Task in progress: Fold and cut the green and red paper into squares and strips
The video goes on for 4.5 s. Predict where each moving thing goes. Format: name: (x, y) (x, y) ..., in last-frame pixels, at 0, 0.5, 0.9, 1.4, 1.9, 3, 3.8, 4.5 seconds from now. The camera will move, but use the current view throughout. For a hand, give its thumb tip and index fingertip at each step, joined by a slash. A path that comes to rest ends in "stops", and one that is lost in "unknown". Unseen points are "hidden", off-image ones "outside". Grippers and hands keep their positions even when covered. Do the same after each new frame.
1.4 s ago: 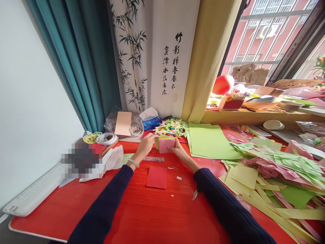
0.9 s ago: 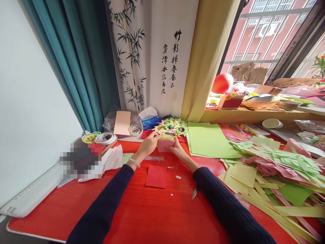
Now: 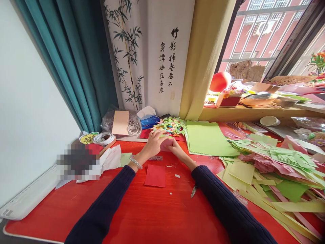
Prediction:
stack of small colored paper squares: (166, 144) (164, 142) (163, 142) (165, 137) (165, 137) (163, 142) (162, 142) (164, 141)
left hand: (158, 142)/(170, 137) (154, 144)/(157, 128) (159, 145)/(160, 132) (158, 140)/(165, 137) (163, 141)/(162, 135) (159, 144)/(163, 134) (159, 144)/(160, 137) (160, 142)/(163, 136)
right hand: (165, 146)/(167, 139) (166, 144)/(166, 140) (165, 146)/(165, 138) (170, 135)/(166, 138) (167, 140)/(166, 135) (167, 142)/(164, 133) (167, 140)/(164, 132) (167, 140)/(170, 132)

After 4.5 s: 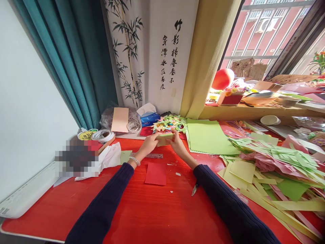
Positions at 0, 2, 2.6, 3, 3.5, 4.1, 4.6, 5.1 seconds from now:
stack of small colored paper squares: (165, 139) (136, 139) stops
large green paper sheet: (208, 137) (208, 137) (208, 137) (208, 137) (210, 130) (213, 105) (196, 186) (197, 188)
right hand: (168, 138)/(171, 130) (193, 130)/(195, 133) unknown

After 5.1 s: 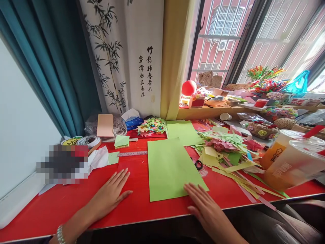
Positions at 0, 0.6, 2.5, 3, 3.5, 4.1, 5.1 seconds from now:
red paper square: (141, 161) (141, 161) (139, 146) (125, 156) stops
large green paper sheet: (172, 168) (153, 180) (156, 173) (156, 173) (156, 173) (156, 173) (167, 159)
left hand: (128, 190)/(130, 171) (132, 220)/(142, 217) (131, 142)/(129, 150) (122, 148)/(120, 151) (131, 193)/(141, 184) (132, 176)/(141, 175) (162, 152)/(160, 154)
right hand: (189, 207)/(184, 186) (179, 223)/(172, 205) unknown

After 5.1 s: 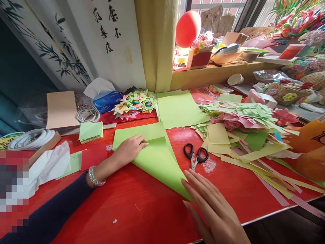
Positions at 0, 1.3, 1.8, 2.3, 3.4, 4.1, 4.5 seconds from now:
left hand: (148, 143)/(146, 146) (152, 141)/(157, 138) stops
right hand: (191, 200)/(182, 181) (177, 209)/(175, 187) (177, 210)/(173, 188) unknown

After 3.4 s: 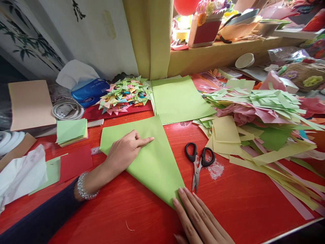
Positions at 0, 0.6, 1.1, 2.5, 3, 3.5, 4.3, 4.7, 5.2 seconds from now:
large green paper sheet: (149, 157) (149, 158) (149, 158) (145, 156) (144, 155) (139, 159) (144, 158) (114, 218) (115, 225)
black-handled scissors: (198, 163) (198, 163) (198, 163) (198, 163) (198, 163) (198, 163) (198, 163) (196, 168) (195, 171)
left hand: (142, 143)/(153, 138) (141, 143)/(153, 138) (140, 143)/(153, 138) (163, 235)/(177, 212) (100, 168)/(109, 152) (105, 172)/(115, 159) (118, 169)/(107, 157) (101, 171)/(114, 159) (113, 171)/(111, 169)
right hand: (178, 229)/(173, 202) (177, 230)/(174, 201) (176, 231)/(175, 201) outside/(176, 203) outside/(175, 210) outside/(173, 212) unknown

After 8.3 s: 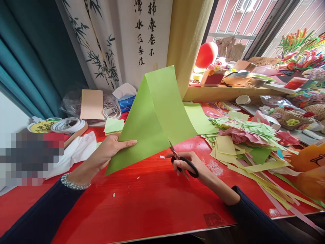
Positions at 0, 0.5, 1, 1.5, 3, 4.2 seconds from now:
large green paper sheet: (154, 121) (154, 120) (154, 123) (154, 126) (156, 130) (159, 135)
left hand: (138, 141)/(137, 137) (138, 142)/(138, 139) (137, 145)/(139, 143) (139, 146)/(139, 145) (144, 151)/(145, 146) (147, 154)/(147, 153)
right hand: (172, 161)/(167, 159) (171, 160)/(171, 164) (171, 159)/(170, 163) (170, 158)/(172, 165) (171, 159)/(177, 168) (177, 159)/(177, 170)

